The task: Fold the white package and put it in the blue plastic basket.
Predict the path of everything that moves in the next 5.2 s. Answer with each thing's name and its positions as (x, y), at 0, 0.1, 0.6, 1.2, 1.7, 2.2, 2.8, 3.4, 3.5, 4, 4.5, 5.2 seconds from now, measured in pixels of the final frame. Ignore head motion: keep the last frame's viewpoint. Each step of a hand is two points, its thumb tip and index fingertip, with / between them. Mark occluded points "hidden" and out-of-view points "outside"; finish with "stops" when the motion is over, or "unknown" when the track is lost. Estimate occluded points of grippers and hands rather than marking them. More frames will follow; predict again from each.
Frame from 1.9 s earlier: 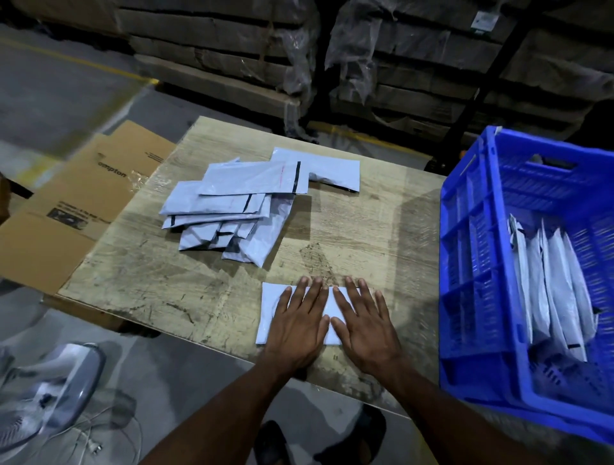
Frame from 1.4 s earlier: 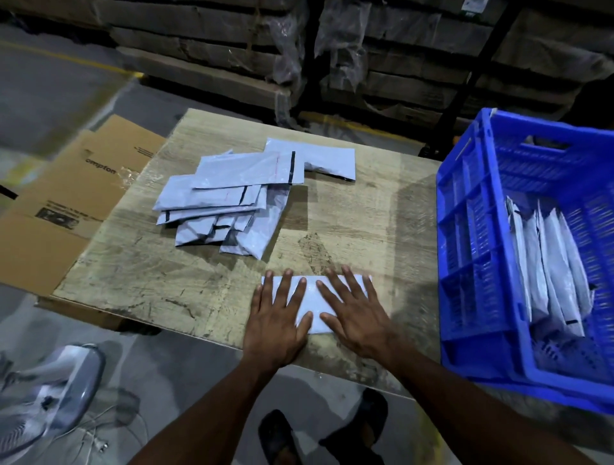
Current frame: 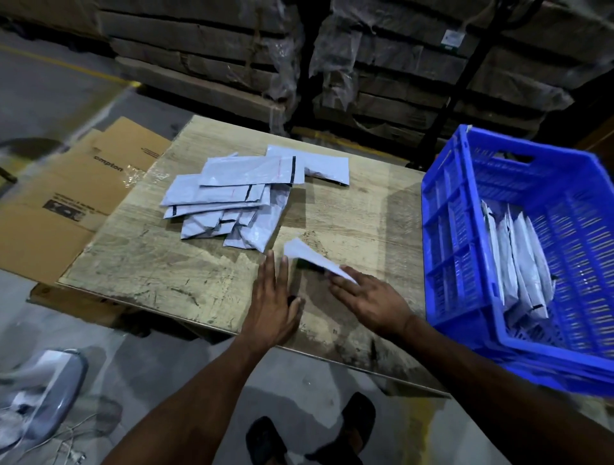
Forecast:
white package with black stripe: (319, 261) (341, 240) (460, 170) (572, 217) (557, 259) (554, 266) (546, 258) stops
white package with black stripe: (251, 171) (251, 171) (251, 171) (251, 171) (251, 171) (251, 171) (251, 171) (249, 170) (247, 171) (273, 187) (308, 269) (318, 291)
left hand: (299, 299)/(282, 258) (305, 303)/(289, 262) (356, 308)/(347, 288) (400, 298)/(388, 269) (405, 299)/(388, 269) (399, 303)/(384, 275) (316, 298)/(309, 278) (295, 283)/(290, 256) (294, 283)/(289, 256) (291, 282)/(284, 257) (276, 281)/(259, 271) (291, 278)/(287, 262)
right hand: (348, 296)/(333, 285) (362, 283)/(345, 265) (470, 197)/(463, 169) (581, 244)/(574, 214) (558, 281)/(552, 266) (552, 268)/(551, 247) (377, 215)/(372, 194) (297, 191)/(274, 168) (288, 186)/(265, 164) (316, 211)/(293, 193) (351, 306)/(322, 280) (339, 309)/(332, 284)

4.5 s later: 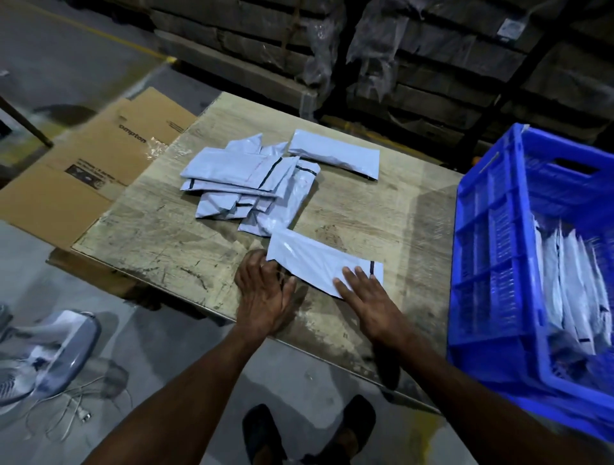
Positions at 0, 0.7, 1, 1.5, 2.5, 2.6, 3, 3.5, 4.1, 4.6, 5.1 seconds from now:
white package with black stripe: (324, 265) (333, 291) (328, 292) (328, 292) (331, 294) (328, 292) (332, 291) (331, 292) (333, 290) (332, 287) (345, 284)
left hand: (289, 274)/(272, 261) (305, 274)/(302, 255) (322, 288)/(320, 263) (321, 290)/(321, 265) (295, 293)/(292, 261) (295, 293)/(293, 261) (298, 290)/(293, 256) (319, 294)/(319, 269) (314, 311)/(309, 263) (288, 302)/(302, 279) (304, 278)/(302, 243)
right hand: (367, 311)/(338, 279) (353, 313)/(348, 285) (333, 296)/(334, 270) (333, 294)/(335, 270) (310, 294)/(314, 269) (328, 302)/(335, 274) (355, 301)/(365, 276) (339, 306)/(349, 276) (339, 315)/(344, 313) (339, 320)/(330, 318) (382, 287)/(354, 271)

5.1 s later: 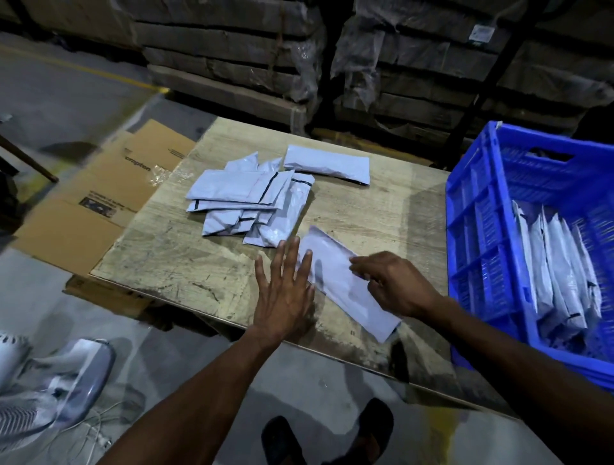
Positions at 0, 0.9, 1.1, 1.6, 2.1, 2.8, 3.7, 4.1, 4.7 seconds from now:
white package with black stripe: (347, 284) (338, 291) (338, 292) (339, 291) (340, 291) (333, 282) (444, 186) (562, 169) outside
left hand: (308, 282)/(303, 249) (323, 295)/(321, 270) (323, 297)/(319, 270) (314, 298)/(308, 269) (314, 297)/(309, 268) (308, 310)/(318, 277) (365, 310)/(355, 279) (404, 312)/(388, 287) (441, 305)/(426, 277)
right hand: (381, 283)/(354, 270) (339, 302)/(343, 275) (350, 306)/(359, 275) (324, 296)/(326, 269) (347, 317)/(350, 291) (346, 313)/(337, 307) (469, 205)/(452, 184) (600, 180)/(580, 158) outside

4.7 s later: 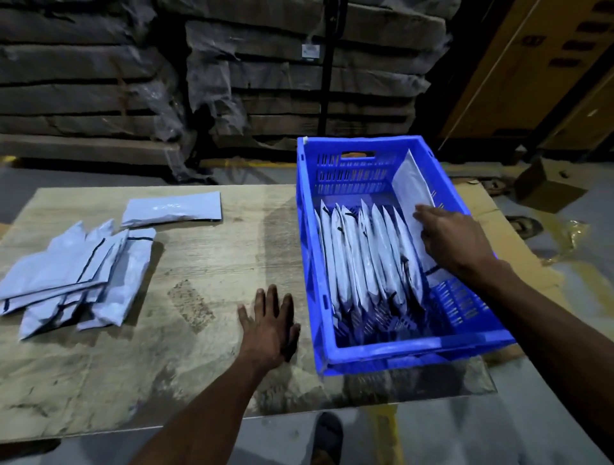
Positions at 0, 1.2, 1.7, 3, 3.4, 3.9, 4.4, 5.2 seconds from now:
white package with black stripe: (422, 219) (411, 236) stops
white package with black stripe: (173, 208) (173, 208) (173, 208) (198, 221) (234, 251) (212, 306) (202, 341) (206, 350)
puffy white package with black stripe: (123, 277) (123, 277) (123, 277) (123, 277) (130, 293) (120, 297) stops
left hand: (295, 323)/(287, 296) (253, 331)/(241, 312) (205, 302)/(197, 285) (195, 301)/(184, 283) (199, 307)/(176, 287) (166, 325)/(146, 304) (181, 352)/(175, 330) (186, 355)/(180, 325)
right hand: (433, 233)/(419, 217) (318, 207)/(314, 195) (220, 241)/(221, 229) (222, 243)/(209, 231) (253, 287)/(241, 265) (246, 342)/(221, 317) (231, 367)/(212, 354) (199, 353)/(201, 324)

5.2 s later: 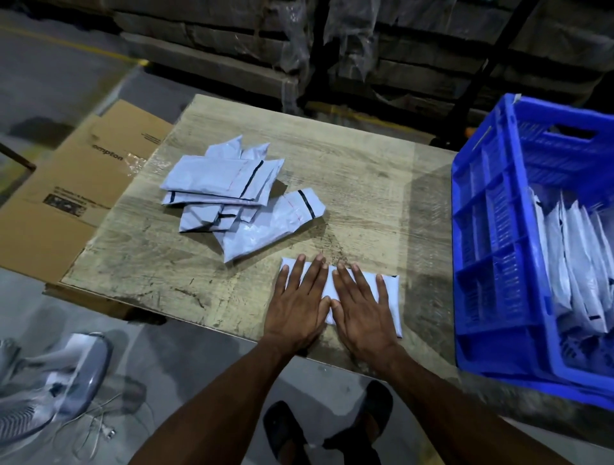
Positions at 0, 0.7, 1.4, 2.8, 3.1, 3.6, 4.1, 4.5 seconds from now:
left hand: (324, 296)/(320, 266) (324, 295)/(323, 271) (295, 301)/(288, 267) (330, 290)/(330, 269) (316, 301)/(309, 268) (316, 301)/(309, 268) (321, 307)/(311, 265) (304, 306)/(306, 277)
right hand: (338, 299)/(341, 271) (341, 306)/(345, 277) (326, 303)/(337, 270) (346, 297)/(346, 272) (349, 302)/(354, 274) (338, 306)/(342, 275) (346, 320)/(337, 295) (355, 332)/(335, 320)

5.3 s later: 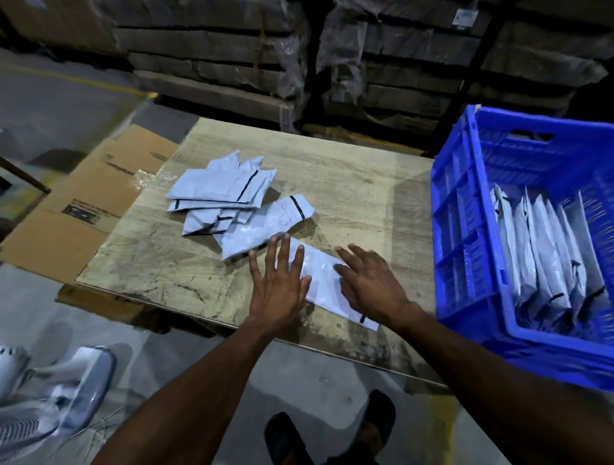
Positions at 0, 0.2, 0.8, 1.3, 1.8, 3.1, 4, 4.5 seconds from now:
white package with black stripe: (328, 283) (329, 281) (327, 283) (326, 284) (328, 285) (331, 285) (335, 281) (390, 215)
left hand: (305, 275)/(297, 246) (316, 273)/(310, 257) (318, 286)/(317, 263) (297, 291)/(290, 261) (296, 291)/(289, 262) (318, 298)/(311, 268) (305, 297)/(311, 261) (343, 289)/(328, 261)
right hand: (348, 285)/(341, 272) (331, 293)/(321, 284) (330, 291)/(335, 265) (339, 297)/(350, 265) (317, 292)/(318, 266) (329, 312)/(335, 285) (331, 312)/(325, 309) (402, 228)/(386, 211)

